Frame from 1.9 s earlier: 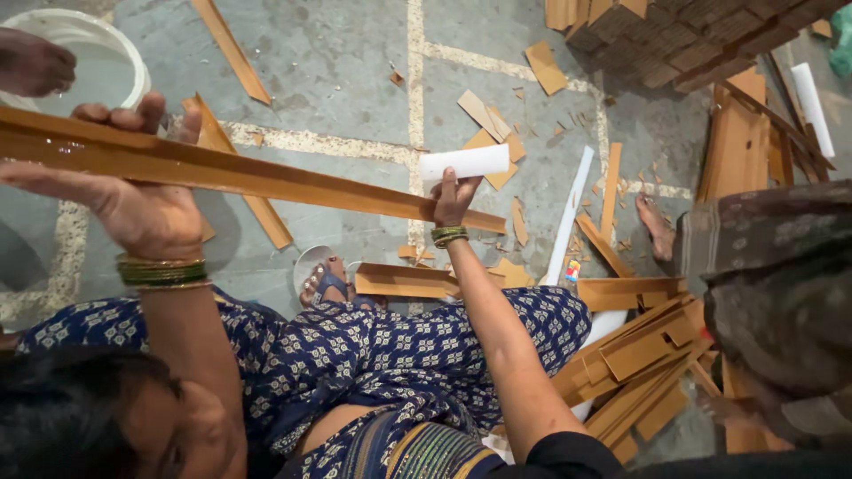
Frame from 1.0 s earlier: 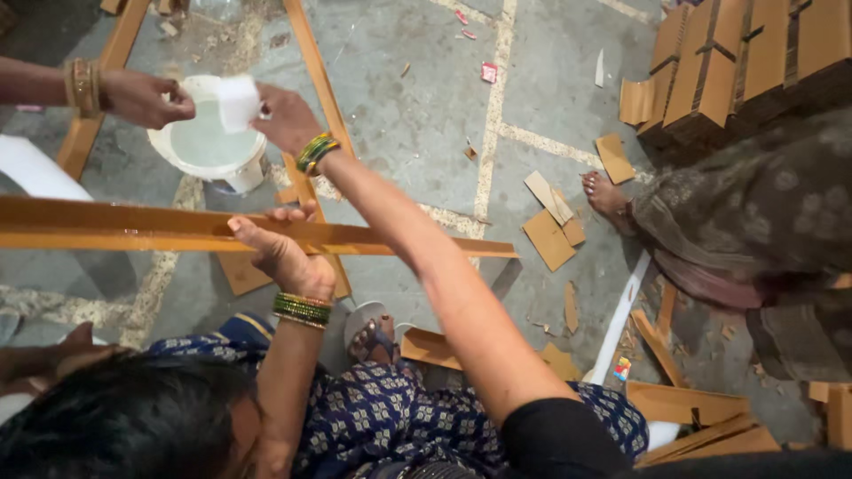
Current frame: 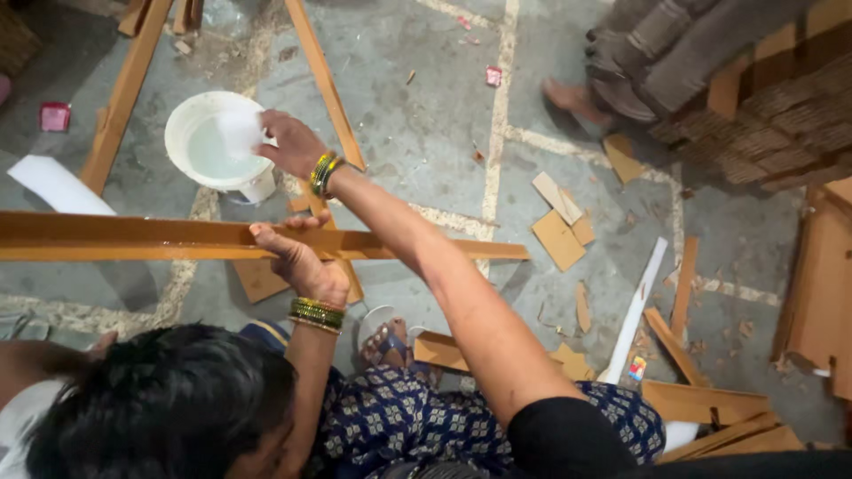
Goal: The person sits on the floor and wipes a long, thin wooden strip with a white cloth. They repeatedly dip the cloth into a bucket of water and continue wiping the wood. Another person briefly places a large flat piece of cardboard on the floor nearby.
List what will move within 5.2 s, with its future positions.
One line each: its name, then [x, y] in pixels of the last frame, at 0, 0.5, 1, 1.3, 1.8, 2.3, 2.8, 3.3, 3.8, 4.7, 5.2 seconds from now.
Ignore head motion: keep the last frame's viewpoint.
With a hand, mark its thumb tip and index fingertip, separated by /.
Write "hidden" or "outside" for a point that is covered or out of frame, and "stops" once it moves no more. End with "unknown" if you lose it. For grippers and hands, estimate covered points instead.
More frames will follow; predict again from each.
long brown angled strip: [226, 241] [225, 222] [298, 230] [320, 234] [327, 243] [339, 248] [349, 253] [362, 251] [358, 245] [358, 246] [354, 231]
white foam wiping cloth: [240, 133] outside [516, 219] [489, 274] [435, 285] [507, 290] [468, 287] [505, 281] [545, 284] [452, 275] [424, 240]
left hand: [252, 227]/[277, 219] [251, 211]/[293, 213] [266, 216]/[310, 216] [288, 218]/[328, 220] [294, 224]/[326, 227] [285, 222]/[323, 227] [303, 228]/[328, 230] [295, 225]/[330, 227] [283, 222]/[319, 220] [280, 227]/[314, 222] [292, 218]/[332, 194]
right hand: [259, 146]/[255, 122] [283, 29]/[249, 17] [519, 241]/[494, 211] [472, 289]/[481, 266] [425, 291]/[436, 277] [500, 291]/[511, 286] [453, 286]/[468, 279] [492, 282]/[501, 275] [534, 292]/[543, 285] [437, 275]/[443, 268] [398, 260]/[416, 232]

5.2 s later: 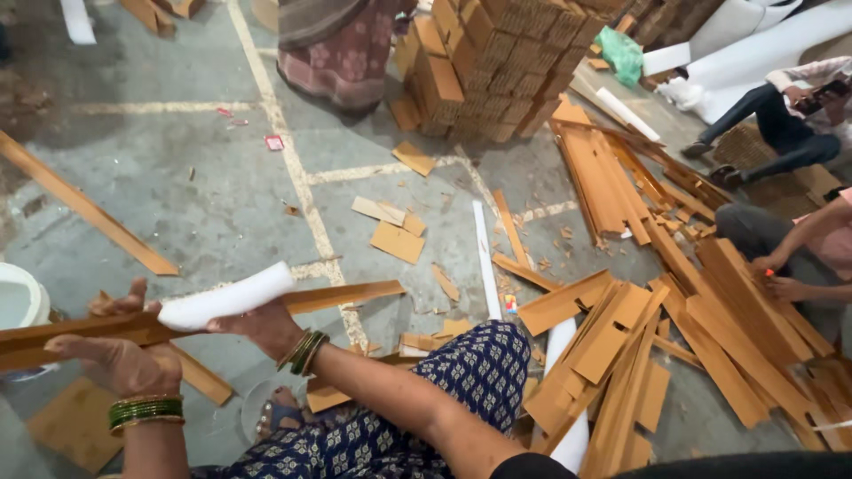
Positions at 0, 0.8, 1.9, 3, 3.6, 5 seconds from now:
long brown angled strip: [146, 329] [176, 316] [180, 320] [174, 321] [173, 327] [151, 206]
white foam wiping cloth: [226, 297] [406, 266] [402, 263] [405, 266] [405, 270] [361, 289]
left hand: [47, 354]/[100, 308] [57, 338]/[112, 311] [56, 351]/[104, 323] [46, 356]/[98, 322] [57, 352]/[103, 334] [193, 230]/[246, 229]
right hand: [207, 328]/[215, 294] [402, 269]/[393, 262] [403, 268]/[396, 270] [409, 270]/[400, 270] [397, 281]/[400, 273] [341, 288]/[346, 270]

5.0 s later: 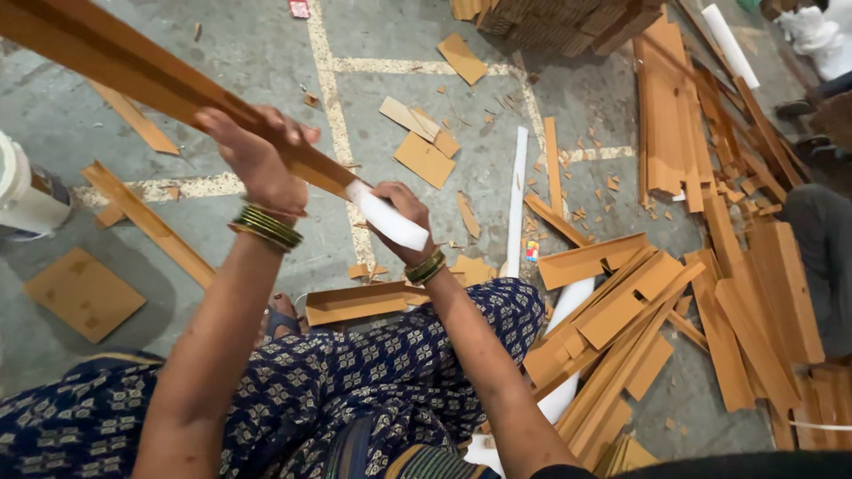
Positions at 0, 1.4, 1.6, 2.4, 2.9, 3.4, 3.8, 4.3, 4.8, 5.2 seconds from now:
long brown angled strip: [146, 73] [99, 147] [92, 143] [68, 167] [15, 162] outside outside outside outside outside
white foam wiping cloth: [387, 217] [363, 168] [331, 171] [381, 217] [343, 210] [175, 143] outside outside [38, 118] [73, 34]
left hand: [199, 115]/[263, 123] [80, 180]/[200, 165] [115, 176]/[220, 163] outside/[118, 165] outside/[105, 168] outside outside outside outside outside
right hand: [366, 211]/[374, 193] [341, 201]/[348, 184] [311, 206]/[321, 189] [372, 210]/[366, 198] [330, 209]/[325, 197] [160, 164]/[158, 148] [6, 178]/outside [1, 212]/outside [30, 131]/[32, 141] [110, 70]/[71, 35]

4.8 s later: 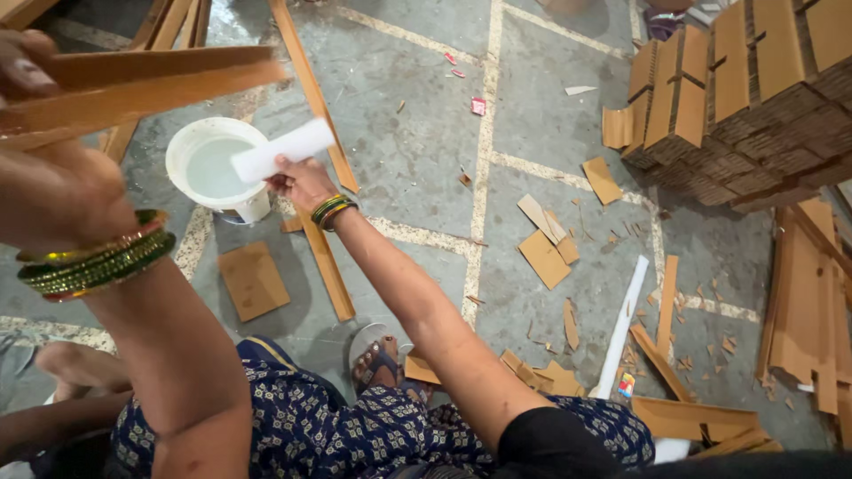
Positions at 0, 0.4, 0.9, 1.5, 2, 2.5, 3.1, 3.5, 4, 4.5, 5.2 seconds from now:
long brown angled strip: [113, 90] [114, 103] [271, 107] [330, 150] [299, 115] [323, 156] [188, 109] [7, 123] outside outside [166, 115]
white foam wiping cloth: [282, 150] [357, 112] [468, 202] [517, 267] [450, 237] [524, 277] [401, 178] [205, 155] [233, 174] [253, 98] [355, 197]
left hand: [15, 132]/[82, 101] outside/[48, 52] [179, 101]/[271, 113] [230, 118]/[304, 126] [301, 127]/[362, 150] [224, 126]/[294, 150] [54, 113]/[111, 107] outside outside outside [45, 100]/[145, 101]
right hand: [276, 158]/[269, 164] [370, 140]/[351, 111] [437, 215]/[446, 196] [505, 263]/[513, 252] [434, 235]/[446, 219] [513, 278]/[522, 266] [384, 202]/[392, 194] [231, 175]/[230, 150] [245, 183]/[239, 163] [262, 114]/[241, 98] [337, 197]/[349, 180]

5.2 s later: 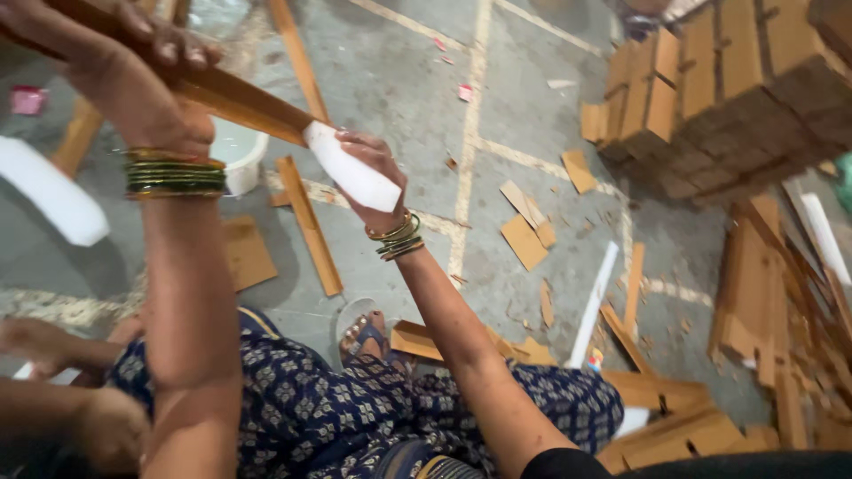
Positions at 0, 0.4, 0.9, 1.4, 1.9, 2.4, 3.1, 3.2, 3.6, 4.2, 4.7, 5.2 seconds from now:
long brown angled strip: [166, 73] [273, 102] [285, 100] [291, 114] [325, 123] [367, 144] [355, 129] [353, 130] [341, 105] [348, 141] [319, 135] [291, 117]
white foam wiping cloth: [351, 168] [451, 211] [439, 213] [492, 210] [487, 168] [492, 198] [522, 229] [500, 229] [432, 214] [475, 239] [484, 224] [458, 209]
left hand: [45, 47]/[144, 58] [129, 42]/[200, 68] [181, 67]/[252, 89] [159, 64]/[223, 93] [217, 79]/[273, 104] [301, 84]/[342, 112] [254, 97]/[317, 108] [259, 99]/[323, 116] [335, 105]/[369, 113] [268, 86]/[298, 116] [226, 64]/[249, 95] [255, 95]/[325, 120]
right hand: [334, 168]/[347, 150] [439, 214]/[452, 198] [416, 203]/[433, 189] [476, 214]/[478, 200] [469, 190]/[486, 175] [469, 212]/[483, 199] [498, 232]/[515, 220] [484, 228]/[504, 216] [416, 215]/[436, 191] [466, 234]/[478, 220] [468, 224]/[491, 214] [434, 209]/[450, 195]

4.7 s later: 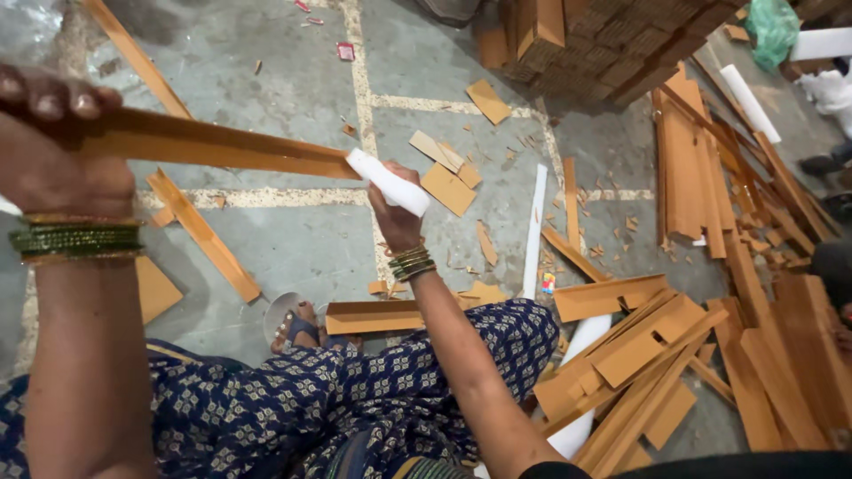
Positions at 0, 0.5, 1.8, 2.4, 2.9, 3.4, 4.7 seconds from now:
long brown angled strip: [153, 137] [73, 125] [152, 100] [183, 107] [234, 109] [209, 94] [225, 97]
white foam wiping cloth: [387, 182] [342, 175] [391, 200] [471, 209] [469, 203] [472, 204] [456, 207]
left hand: outside/[31, 112] outside/[126, 118] outside/[64, 44] [151, 23]/[179, 55] [193, 79]/[242, 117] [159, 118]/[212, 147] [152, 107]/[213, 126]
right hand: [372, 187]/[391, 170] [316, 183]/[328, 163] [377, 210]/[379, 205] [454, 213]/[467, 199] [452, 207]/[459, 195] [454, 207]/[460, 197] [439, 212]/[443, 201]

